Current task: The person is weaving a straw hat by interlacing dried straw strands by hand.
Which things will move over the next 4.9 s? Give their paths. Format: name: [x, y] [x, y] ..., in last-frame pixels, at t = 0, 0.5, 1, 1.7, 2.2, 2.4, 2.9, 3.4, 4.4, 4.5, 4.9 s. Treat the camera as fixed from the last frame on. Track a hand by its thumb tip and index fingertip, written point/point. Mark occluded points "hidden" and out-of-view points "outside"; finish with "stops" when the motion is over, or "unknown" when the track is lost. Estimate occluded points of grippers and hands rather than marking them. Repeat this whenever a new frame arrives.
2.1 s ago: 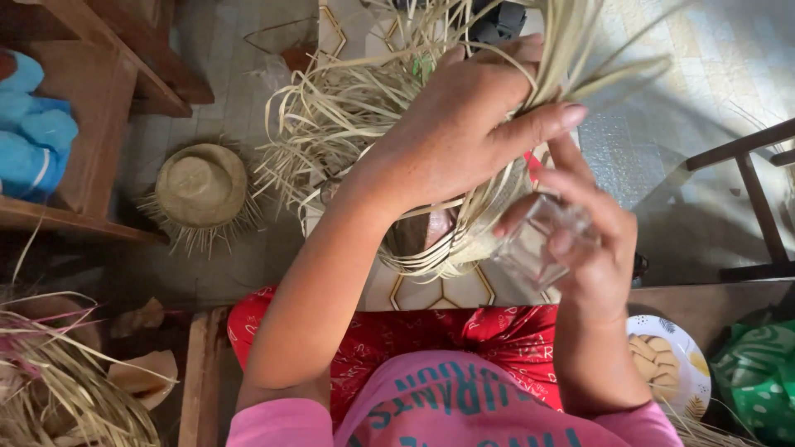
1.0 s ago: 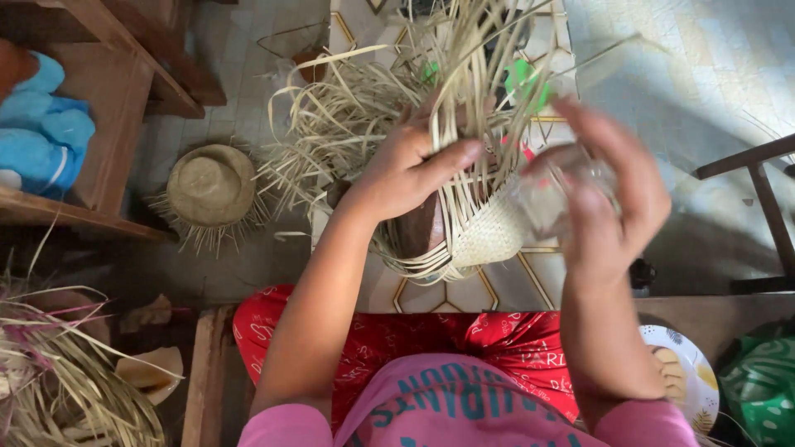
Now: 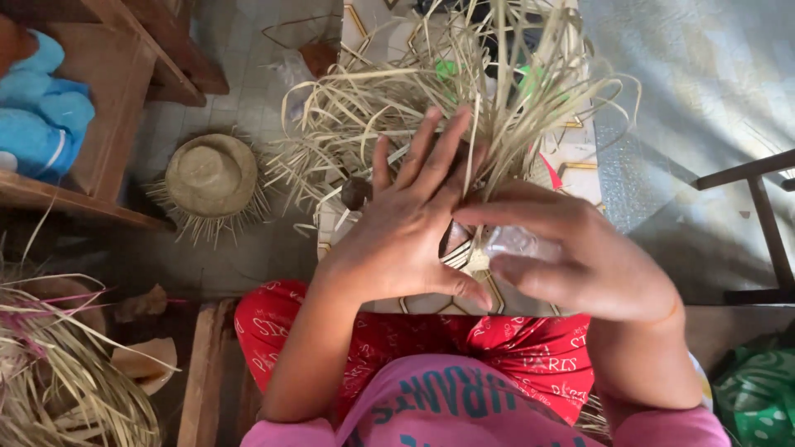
partly woven straw hat on wooden mold: [478, 205] [482, 220] [491, 218] [490, 213] [499, 222] [500, 222] [492, 218] [491, 210] stops
clear glass jar: [522, 248] [549, 234] [605, 183] [549, 276] [542, 250] [544, 256] [570, 280] [523, 301] [505, 299] [504, 288] [505, 296]
left hand: [491, 313]/[481, 142] [515, 307]/[462, 131] [505, 195]/[490, 119] [492, 152]/[503, 135] [490, 158]/[495, 153] [492, 160]/[493, 164] [489, 150]/[497, 155] [493, 149]/[504, 143] [494, 142]/[485, 168] [493, 146]/[496, 152] [488, 140]/[480, 163]
right hand: [509, 274]/[465, 223] [545, 257]/[483, 206] [579, 180]/[586, 107] [576, 320]/[559, 269] [530, 259]/[524, 243] [547, 267]/[544, 220] [620, 282]/[586, 256] [548, 346]/[518, 309] [526, 361]/[503, 323] [531, 357]/[507, 311] [528, 358]/[507, 318]

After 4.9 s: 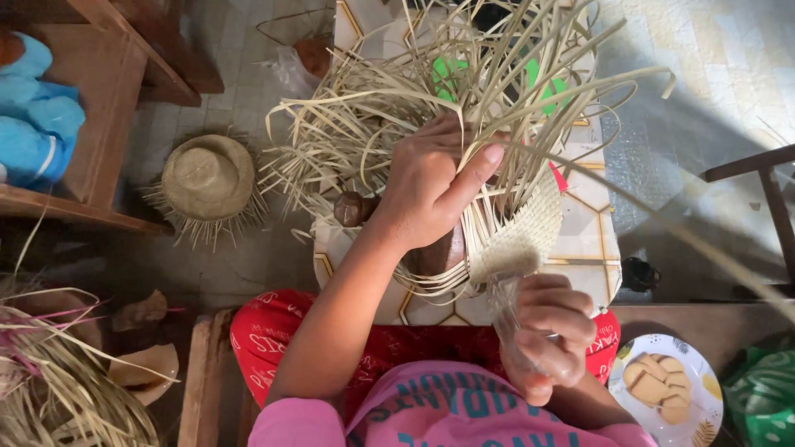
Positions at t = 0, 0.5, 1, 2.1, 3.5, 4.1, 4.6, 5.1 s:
partly woven straw hat on wooden mold: [497, 221] [496, 223] [499, 223] [478, 239] [485, 222] [489, 210] [481, 209] [481, 211]
clear glass jar: [515, 315] [521, 318] [521, 305] [576, 264] [580, 280] [573, 289] [530, 321] [541, 286]
left hand: [499, 152]/[489, 174] [502, 152]/[488, 178] [499, 157]/[505, 153] [554, 202]/[513, 66] [469, 119]/[502, 63] [469, 103]/[500, 40] [457, 98]/[483, 42] [457, 107]/[493, 58]
right hand: [542, 385]/[517, 339] [549, 377]/[530, 341] [552, 369]/[534, 333] [638, 294]/[595, 253] [591, 254]/[558, 228] [573, 256]/[542, 217] [547, 379]/[535, 328] [576, 316]/[558, 276]

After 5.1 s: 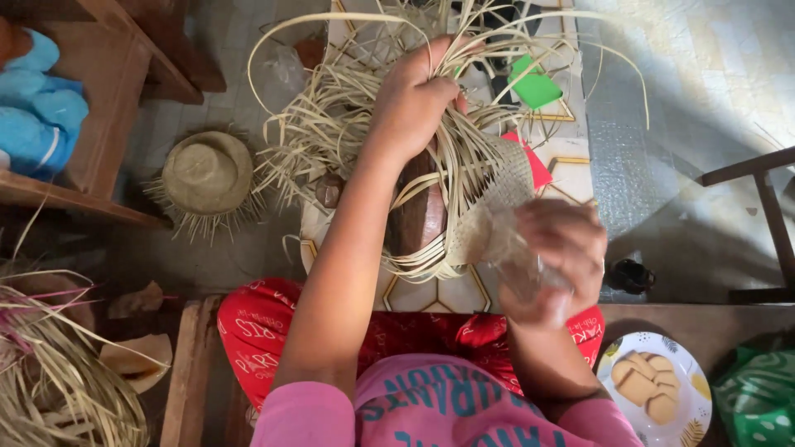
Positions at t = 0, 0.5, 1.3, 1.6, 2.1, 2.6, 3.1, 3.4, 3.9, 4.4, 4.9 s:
clear glass jar: [519, 255] [528, 223] [535, 273] [527, 234] [540, 214] [566, 154] [567, 147] [565, 167] [564, 169] [574, 166] [560, 147]
left hand: [446, 94]/[479, 46] [444, 93]/[476, 48] [449, 85]/[475, 41] [447, 89]/[481, 45] [447, 95]/[479, 49] [453, 84]/[469, 40] [452, 83]/[472, 38] [450, 81]/[464, 36] [449, 87]/[482, 42] [447, 91]/[483, 44] [444, 93]/[482, 49]
right hand: [551, 281]/[535, 245] [584, 227]/[546, 187] [571, 312]/[547, 270] [568, 259]/[537, 219] [598, 216]/[555, 180] [589, 118]/[594, 118] [635, 106]/[603, 97] [632, 128]/[594, 116] [637, 133]/[605, 121] [631, 112]/[581, 109] [609, 89]/[572, 89]

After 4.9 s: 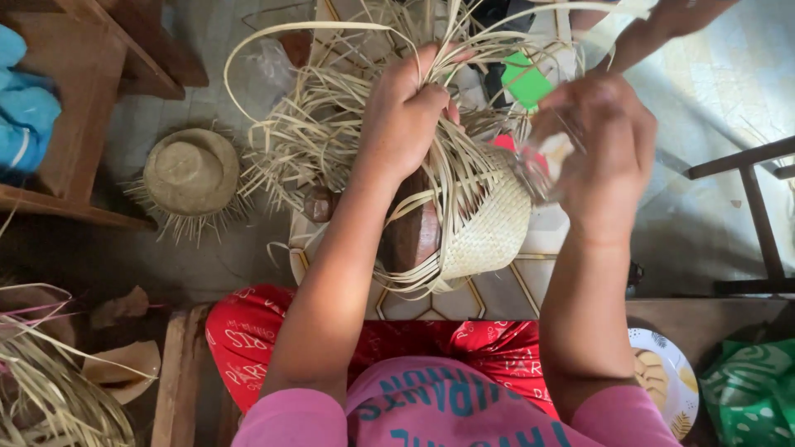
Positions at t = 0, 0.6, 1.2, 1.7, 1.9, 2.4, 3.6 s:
partly woven straw hat on wooden mold: [467, 211] [447, 223] [448, 221] [456, 216] [456, 218] [459, 218] [490, 150]
clear glass jar: [550, 161] [544, 166] [543, 174] [558, 211] [538, 166] [559, 219] [507, 243]
left hand: [432, 101]/[471, 56] [428, 106]/[455, 60] [423, 112]/[453, 64] [427, 108]/[459, 62] [428, 106]/[459, 56] [429, 109]/[467, 64] [363, 23]/[361, 15]
right hand: [601, 103]/[563, 101] [588, 122]/[542, 120] [598, 133]/[548, 127] [640, 200]/[591, 175] [611, 128]/[567, 112] [621, 196]/[572, 177] [527, 233]/[528, 210]

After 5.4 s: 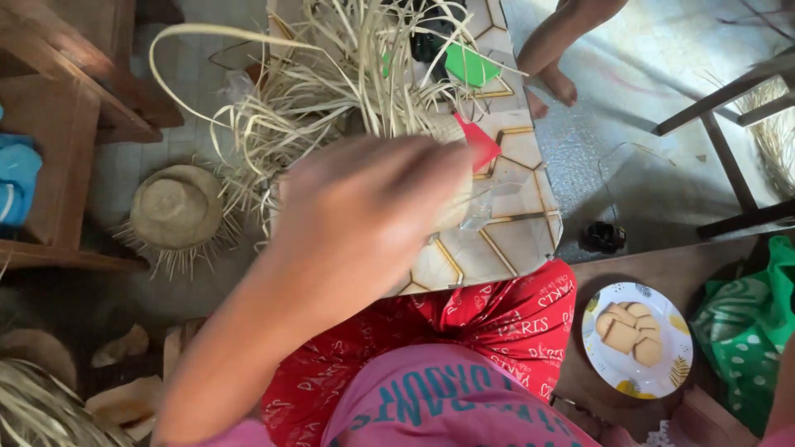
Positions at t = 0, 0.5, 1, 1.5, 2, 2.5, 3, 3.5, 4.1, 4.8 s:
partly woven straw hat on wooden mold: [416, 137] [416, 137] [416, 137] [416, 137] [397, 186] [393, 200] [419, 175] [466, 185] [464, 196] [413, 200]
left hand: [429, 166]/[459, 141] [124, 301]/[123, 285] [248, 292]/[246, 271] [376, 222]/[361, 190] [390, 157]/[368, 149] [396, 195]/[399, 166] [401, 227]/[400, 220] [397, 225]/[365, 191] [401, 235]/[381, 185] [379, 227]/[376, 218]

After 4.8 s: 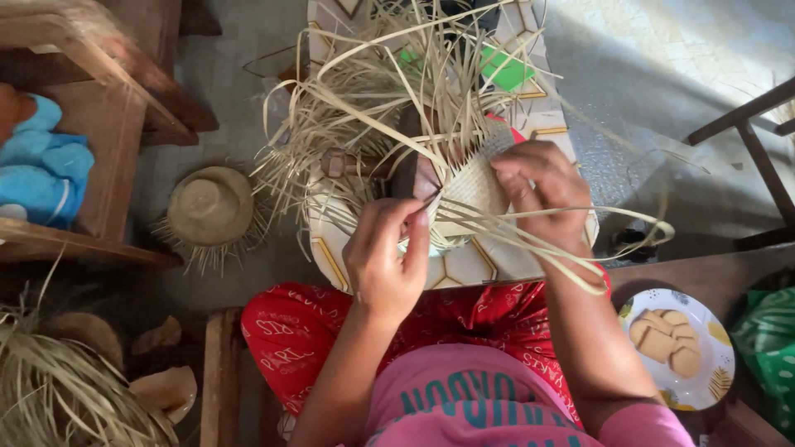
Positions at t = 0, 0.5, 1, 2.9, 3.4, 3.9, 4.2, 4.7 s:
partly woven straw hat on wooden mold: [460, 176] [445, 181] [463, 177] [476, 181] [469, 174] [470, 169] [466, 164] [472, 179]
left hand: [421, 210]/[418, 201] [423, 199]/[429, 196] [425, 204]/[426, 195] [448, 193]/[443, 185] [446, 195]/[456, 187] [428, 183]/[410, 159] [465, 182]/[411, 132] [464, 183]/[416, 136]
right hand: [495, 170]/[494, 164] [438, 174]/[435, 172] [489, 330]/[468, 303] unknown

